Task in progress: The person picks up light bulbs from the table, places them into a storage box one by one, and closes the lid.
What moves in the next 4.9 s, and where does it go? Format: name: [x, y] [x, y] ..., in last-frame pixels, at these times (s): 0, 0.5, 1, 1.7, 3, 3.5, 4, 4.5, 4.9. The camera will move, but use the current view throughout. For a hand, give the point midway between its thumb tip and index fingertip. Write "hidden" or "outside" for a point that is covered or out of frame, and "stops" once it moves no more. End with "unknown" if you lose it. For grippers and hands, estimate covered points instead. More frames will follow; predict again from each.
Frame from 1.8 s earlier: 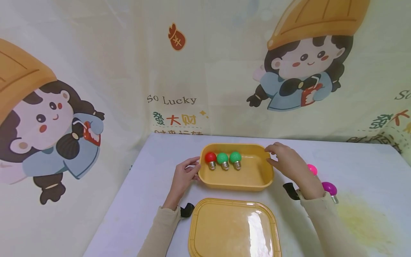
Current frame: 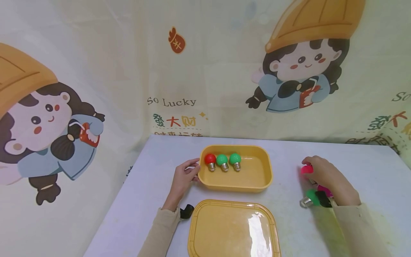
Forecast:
pink light bulb: [308, 171] [308, 171] [302, 163] [285, 159] [261, 153] [255, 153] [250, 154] [247, 156] [246, 158]
right hand: [307, 173] [308, 172] [299, 165] [282, 159] [259, 153] [252, 153] [247, 155] [245, 157] [245, 159]

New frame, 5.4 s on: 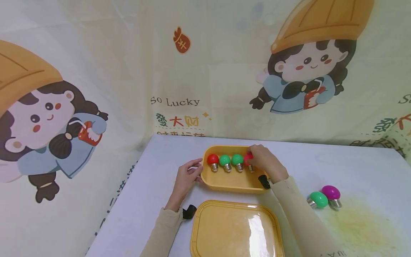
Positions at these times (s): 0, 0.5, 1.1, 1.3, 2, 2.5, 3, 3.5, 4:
right hand: [248, 161] [247, 159] [254, 158] [257, 159] [271, 165] [288, 173] [303, 179] [316, 188] [318, 195]

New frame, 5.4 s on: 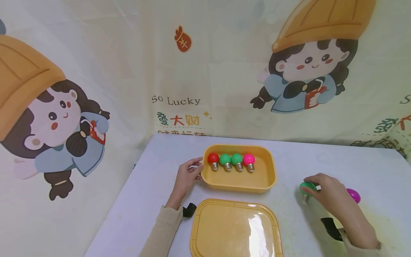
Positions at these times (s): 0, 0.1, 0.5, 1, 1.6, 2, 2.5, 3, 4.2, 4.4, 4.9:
green light bulb: [308, 191] [306, 188] [299, 179] [289, 170] [276, 162] [269, 163] [262, 164] [259, 165] [259, 166] [260, 167] [262, 168]
right hand: [305, 189] [304, 187] [297, 179] [287, 169] [274, 161] [267, 163] [259, 164] [256, 168] [257, 167] [257, 166] [268, 168]

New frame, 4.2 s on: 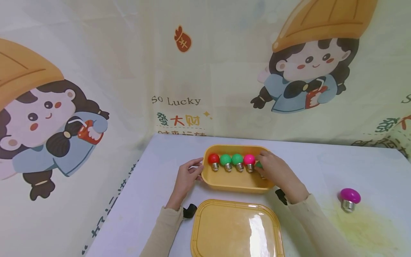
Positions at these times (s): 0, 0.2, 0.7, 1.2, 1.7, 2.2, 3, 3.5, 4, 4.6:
purple light bulb: [349, 198] [349, 198] [349, 198] [349, 198] [349, 198] [349, 198] [349, 197] [351, 197] [349, 196] [327, 187]
right hand: [257, 167] [258, 167] [269, 168] [284, 172] [300, 178] [318, 184] [347, 195] [353, 198] [348, 197] [326, 190]

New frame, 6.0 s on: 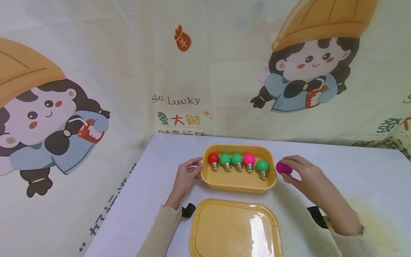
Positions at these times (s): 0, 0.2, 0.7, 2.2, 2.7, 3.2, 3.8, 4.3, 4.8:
purple light bulb: [284, 169] [279, 167] [267, 167] [249, 173] [248, 174] [244, 175] [236, 180] stops
left hand: [203, 164] [203, 163] [203, 163] [203, 163] [203, 163] [203, 163] [200, 164] [195, 170] [194, 181]
right hand: [280, 172] [277, 171] [264, 170] [247, 176] [247, 177] [245, 175] [249, 177] [259, 184] [269, 193]

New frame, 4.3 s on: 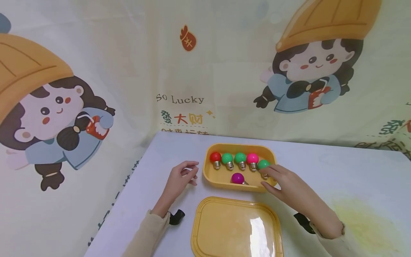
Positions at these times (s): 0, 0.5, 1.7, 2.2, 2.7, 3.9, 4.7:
yellow box lid: [237, 230] [237, 230] [237, 230] [236, 229] [236, 229] [239, 226] [239, 219]
left hand: [198, 169] [197, 179] [200, 204] [198, 207] [198, 210] [199, 209] [197, 199]
right hand: [261, 183] [271, 192] [276, 219] [277, 224] [278, 226] [280, 221] [283, 210]

